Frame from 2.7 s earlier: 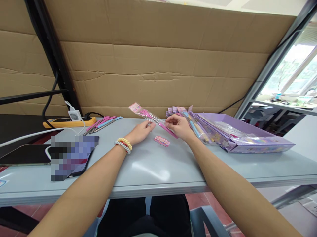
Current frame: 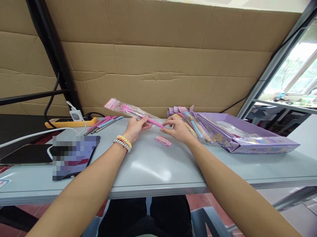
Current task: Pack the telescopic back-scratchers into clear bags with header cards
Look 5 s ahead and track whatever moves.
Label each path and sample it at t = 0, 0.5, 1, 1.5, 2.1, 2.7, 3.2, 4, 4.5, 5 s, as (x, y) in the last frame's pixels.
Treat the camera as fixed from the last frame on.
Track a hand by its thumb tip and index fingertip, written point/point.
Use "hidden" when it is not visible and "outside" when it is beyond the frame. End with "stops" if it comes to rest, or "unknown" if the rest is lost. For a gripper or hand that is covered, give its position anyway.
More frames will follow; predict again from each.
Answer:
pink telescopic back-scratcher: (143, 117) (144, 117) (145, 117) (150, 115) (182, 110) (181, 101) (155, 125) (157, 122) (164, 122) (168, 119)
clear bag with pink header: (135, 113) (134, 114) (136, 114) (138, 115) (131, 113) (153, 142) (159, 147) stops
left hand: (148, 116)/(145, 119) (143, 111)/(142, 117) (141, 110)/(141, 115) (128, 108)/(132, 111) (119, 113)/(120, 112) (142, 123)/(137, 122) (153, 121)/(153, 124) (157, 123)/(154, 129) (160, 127)/(159, 131) (161, 127)/(160, 131)
right hand: (160, 129)/(161, 127) (163, 125)/(163, 125) (161, 126)/(162, 127) (170, 117)/(170, 121) (201, 112)/(201, 114) (175, 118)/(180, 110) (160, 131)/(161, 135) (160, 126)/(161, 130) (162, 124)/(165, 126) (165, 121)/(167, 123)

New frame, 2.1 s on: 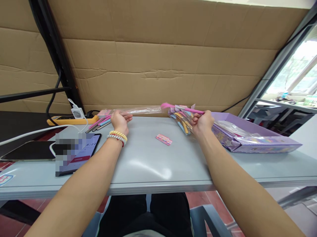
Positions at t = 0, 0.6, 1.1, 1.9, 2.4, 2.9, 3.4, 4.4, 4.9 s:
pink telescopic back-scratcher: (183, 109) (182, 99) (157, 123) (158, 121) (165, 120) (170, 118) (171, 120) (175, 125) (174, 127)
clear bag with pink header: (133, 111) (154, 140) (161, 144) stops
left hand: (120, 111)/(121, 110) (144, 121)/(138, 121) (154, 119)/(154, 122) (158, 121)/(156, 128) (161, 126)/(160, 129) (162, 126)/(161, 130) (160, 126)/(163, 126) (166, 132)/(163, 133) (168, 130)/(165, 133)
right hand: (202, 111)/(203, 113) (177, 116)/(181, 108) (161, 130)/(162, 133) (161, 125)/(162, 128) (163, 122)/(166, 125) (166, 119)/(169, 121) (166, 123)/(163, 123) (160, 124)/(170, 134) (159, 124)/(168, 134)

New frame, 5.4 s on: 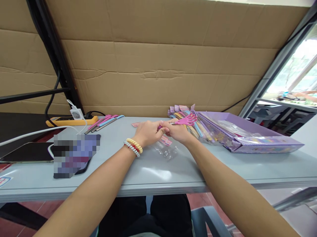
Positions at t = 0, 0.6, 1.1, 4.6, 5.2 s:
left hand: (168, 128)/(162, 131) (171, 127)/(159, 134) (170, 129)/(164, 131) (154, 144)/(149, 136) (164, 126)/(162, 131)

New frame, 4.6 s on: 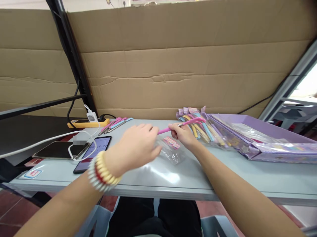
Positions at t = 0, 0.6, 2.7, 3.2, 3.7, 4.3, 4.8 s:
black smartphone: (60, 150) (60, 150) (74, 151) (64, 155) stops
left hand: (161, 147)/(156, 139) (171, 129)/(170, 134) (62, 154)/(77, 143) (58, 151)/(67, 147) unknown

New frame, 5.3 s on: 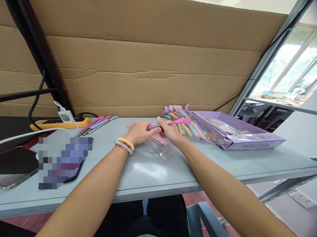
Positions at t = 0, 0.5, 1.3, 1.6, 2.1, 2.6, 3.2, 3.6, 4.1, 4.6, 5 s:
pink telescopic back-scratcher: (167, 123) (171, 120) (181, 112) (185, 114) (186, 115) (177, 109) (185, 114) (189, 112) (194, 107) (199, 109) (212, 116)
left hand: (159, 128)/(147, 134) (153, 129)/(142, 134) (164, 129)/(162, 133) (172, 134)/(165, 133) (173, 131)/(163, 139) (171, 135)/(162, 131) (170, 133)/(165, 139) (176, 131)/(168, 141) (187, 138)/(166, 139) (173, 137)/(167, 138) (155, 149)/(153, 154)
right hand: (155, 119)/(164, 132) (173, 111)/(174, 120) (168, 108)/(174, 119) (168, 108)/(177, 121) (166, 113)/(178, 120) (167, 113)/(172, 117) (165, 119)/(178, 122) (171, 117)/(183, 119) (178, 111)/(191, 117) (183, 111)/(195, 115) (209, 103)/(215, 116)

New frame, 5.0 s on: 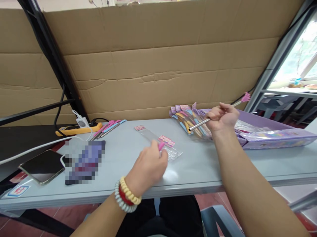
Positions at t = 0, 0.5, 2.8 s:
pink telescopic back-scratcher: (220, 113) (174, 123) (173, 115)
pink handle grip: (160, 147) (163, 119) (162, 123)
left hand: (161, 149)/(160, 155) (162, 122)/(162, 124) unknown
right hand: (216, 101)/(224, 113) (163, 115)/(166, 122) (161, 113)/(169, 114)

